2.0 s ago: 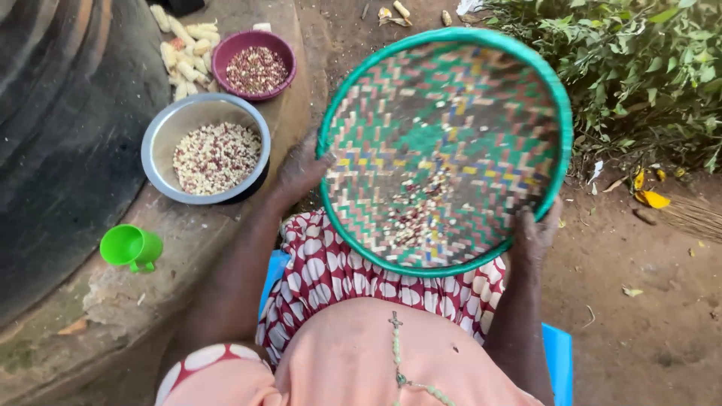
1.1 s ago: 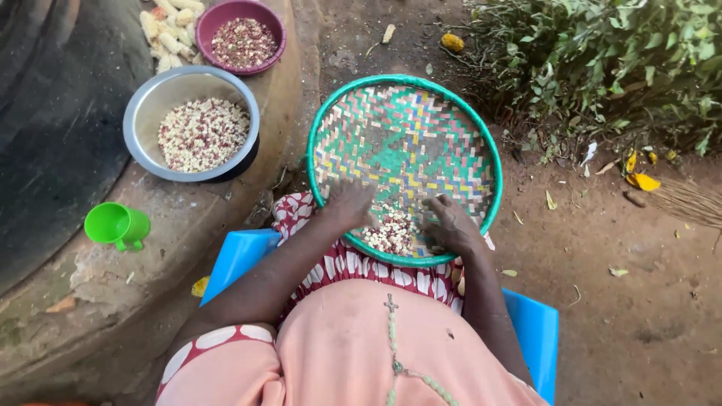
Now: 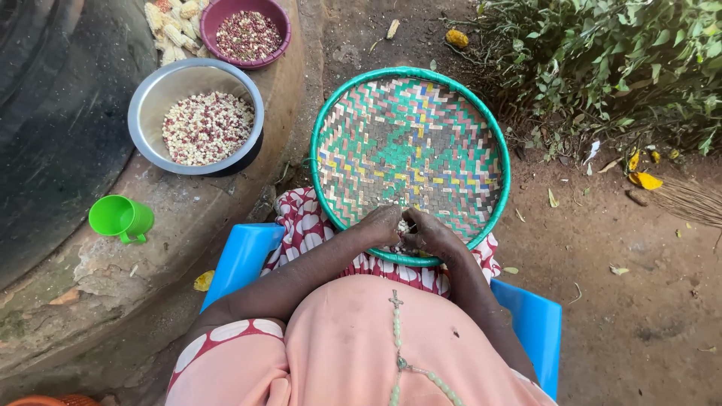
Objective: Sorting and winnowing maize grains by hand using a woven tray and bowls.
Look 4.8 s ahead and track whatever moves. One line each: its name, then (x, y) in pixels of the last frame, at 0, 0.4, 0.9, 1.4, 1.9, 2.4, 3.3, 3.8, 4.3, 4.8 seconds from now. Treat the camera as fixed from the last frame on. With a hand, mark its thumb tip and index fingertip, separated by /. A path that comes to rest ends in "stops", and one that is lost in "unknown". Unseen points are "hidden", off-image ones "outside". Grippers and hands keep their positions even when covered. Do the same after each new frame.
handful of white and red maize grains: (403, 228) (434, 205) (443, 178) (407, 186) (393, 178) (403, 193) (247, 97) hidden hidden hidden
left hand: (399, 243)/(396, 225) (436, 194)/(442, 181) (395, 164)/(422, 154) (389, 163)/(415, 151) (380, 154)/(404, 143) (398, 172)/(419, 171) (221, 81)/(242, 70) (256, 99)/(253, 90) (396, 214)/(399, 201) (396, 210)/(404, 197)
right hand: (394, 238)/(397, 220) (431, 181)/(420, 179) (493, 173)/(457, 148) (487, 163)/(466, 134) (430, 178)/(428, 167) (423, 175)/(423, 176) (413, 213)/(406, 205) (411, 217)/(410, 213) (413, 218)/(414, 212) (404, 217)/(403, 210)

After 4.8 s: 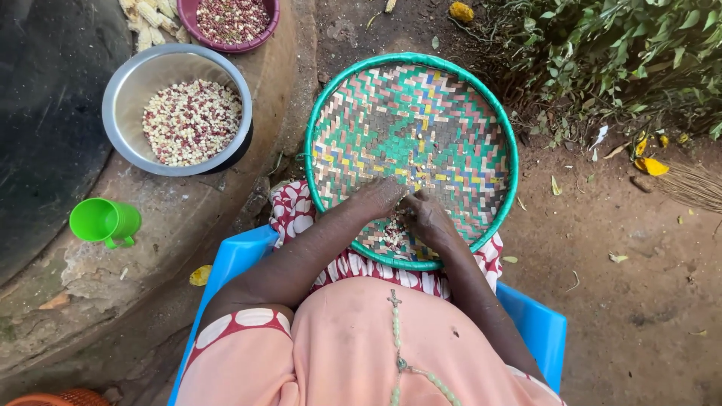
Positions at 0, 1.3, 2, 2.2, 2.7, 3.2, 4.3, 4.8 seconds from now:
handful of white and red maize grains: (394, 231) (399, 238) (395, 237) (391, 235) (387, 221) (384, 201) hidden (376, 206)
left hand: (395, 206)/(403, 193) (385, 240)/(384, 233) (389, 233)/(386, 231) (383, 232)/(379, 232) (397, 189)/(405, 207) (384, 183)/(394, 189) (383, 231)/(381, 231) (388, 194)/(397, 199)
right hand: (402, 217)/(402, 209) (400, 246)/(397, 225) (391, 243)/(393, 230) (389, 239)/(390, 226) (391, 216)/(389, 204) (394, 239)/(391, 224) (402, 217)/(400, 213) (400, 225)/(399, 220)

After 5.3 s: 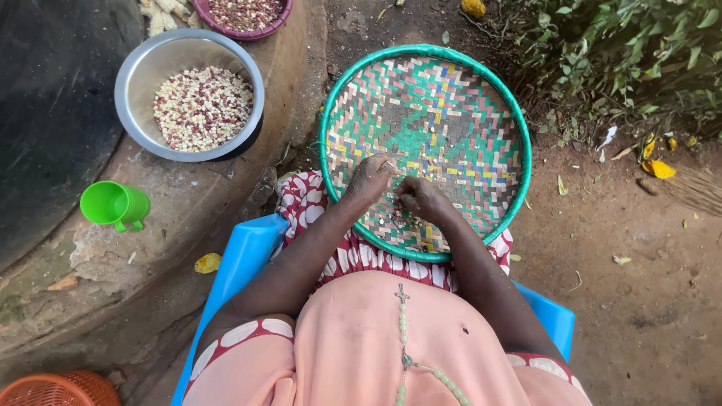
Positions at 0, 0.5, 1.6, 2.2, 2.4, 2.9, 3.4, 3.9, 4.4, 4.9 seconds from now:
left hand: (391, 159)/(394, 173) (399, 165)/(403, 176) (389, 157)/(399, 170) (405, 167)/(404, 182) (405, 171)/(406, 186) (407, 165)/(411, 183) (405, 172)/(407, 184) stops
right hand: (404, 199)/(398, 195) (397, 212)/(393, 211) (383, 229)/(382, 227) (403, 225)/(402, 224) (404, 225)/(402, 217) (443, 154)/(434, 147) (432, 174)/(420, 170) (433, 170)/(433, 170) (439, 180)/(423, 166) (438, 177)/(439, 171)

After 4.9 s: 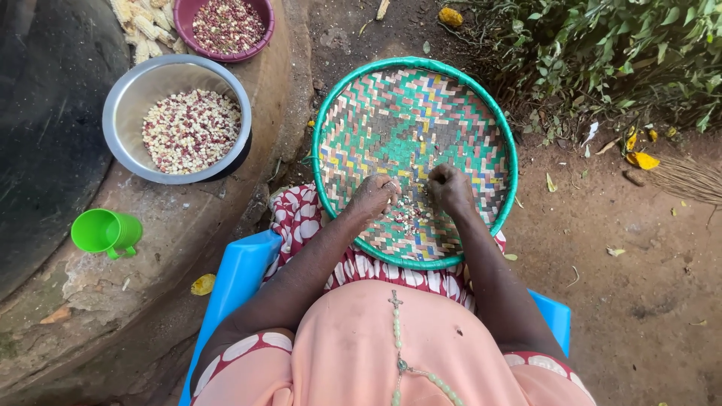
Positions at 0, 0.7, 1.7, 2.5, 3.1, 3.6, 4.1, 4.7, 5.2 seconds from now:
left hand: (396, 183)/(400, 192) (389, 168)/(400, 191) (390, 175)/(394, 189) (391, 173)/(397, 188) (399, 185)/(394, 196) (401, 204)/(406, 196) (393, 204)/(392, 202) stops
right hand: (429, 184)/(429, 178) (402, 187)/(407, 182) (428, 165)/(427, 162) (433, 179)/(427, 174) (410, 204)/(404, 207) (426, 204)/(427, 197) (414, 215)/(409, 212) (422, 207)/(421, 203) (404, 210)/(405, 210)

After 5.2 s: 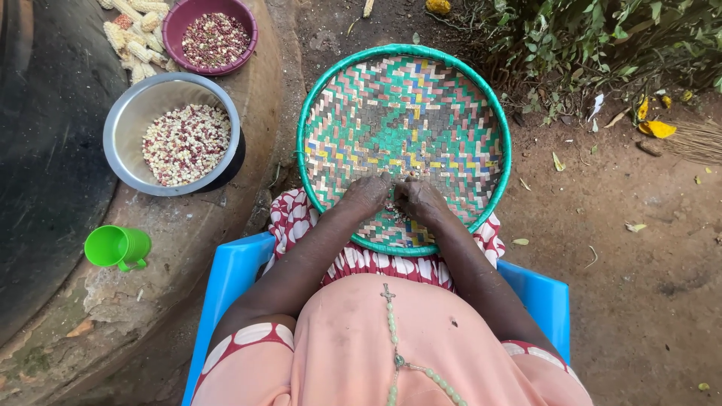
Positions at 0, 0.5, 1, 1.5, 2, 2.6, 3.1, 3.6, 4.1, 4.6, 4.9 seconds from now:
handful of white and red maize grains: hidden hidden hidden hidden hidden (375, 191) (377, 196) (362, 181) (365, 184) stops
left hand: (384, 195)/(382, 185) (385, 190)/(380, 193) (389, 212)/(390, 206) (373, 184)/(370, 187) (370, 210)/(362, 215) (383, 170)/(387, 175) (384, 173)/(390, 181) (353, 159)/(363, 164) (358, 162)/(368, 168) (366, 168)/(375, 167) (368, 167)/(377, 167)
right hand: (396, 200)/(397, 200) (404, 194)/(404, 192) (402, 185)/(400, 183) (393, 192)/(397, 190) (383, 211)/(381, 205) (389, 207)/(392, 202) (401, 158)/(395, 159) (370, 202)/(365, 193) (381, 189)/(381, 191) (390, 217)/(390, 215) (398, 214)/(393, 212)

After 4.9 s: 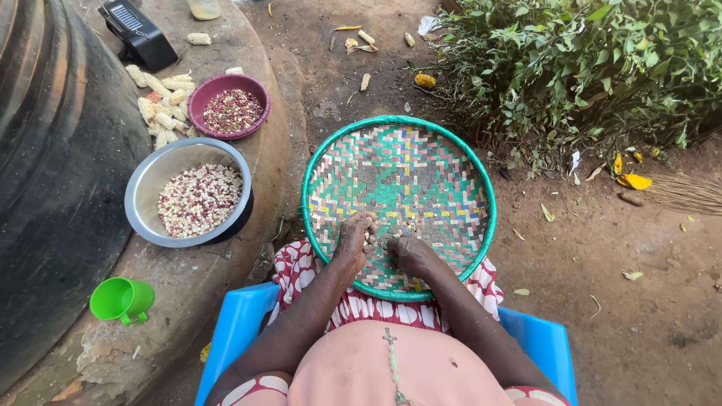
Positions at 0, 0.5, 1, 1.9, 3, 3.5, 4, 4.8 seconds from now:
handful of white and red maize grains: (368, 236) (368, 237) (375, 243) (371, 240) (376, 251) (374, 237) stops
left hand: (368, 219)/(376, 219) (367, 219)/(375, 221) (377, 222)/(384, 231) (373, 217)/(380, 226) (384, 218)/(394, 226) (376, 217)/(382, 223) (378, 214)/(384, 224) (368, 208)/(377, 223)
right hand: (397, 263)/(392, 261) (396, 252)/(392, 250) (383, 232)/(375, 234) (390, 261)/(392, 264) (391, 227)/(388, 222) (399, 258)/(404, 239) (400, 255)/(395, 256) (403, 259)/(396, 257)

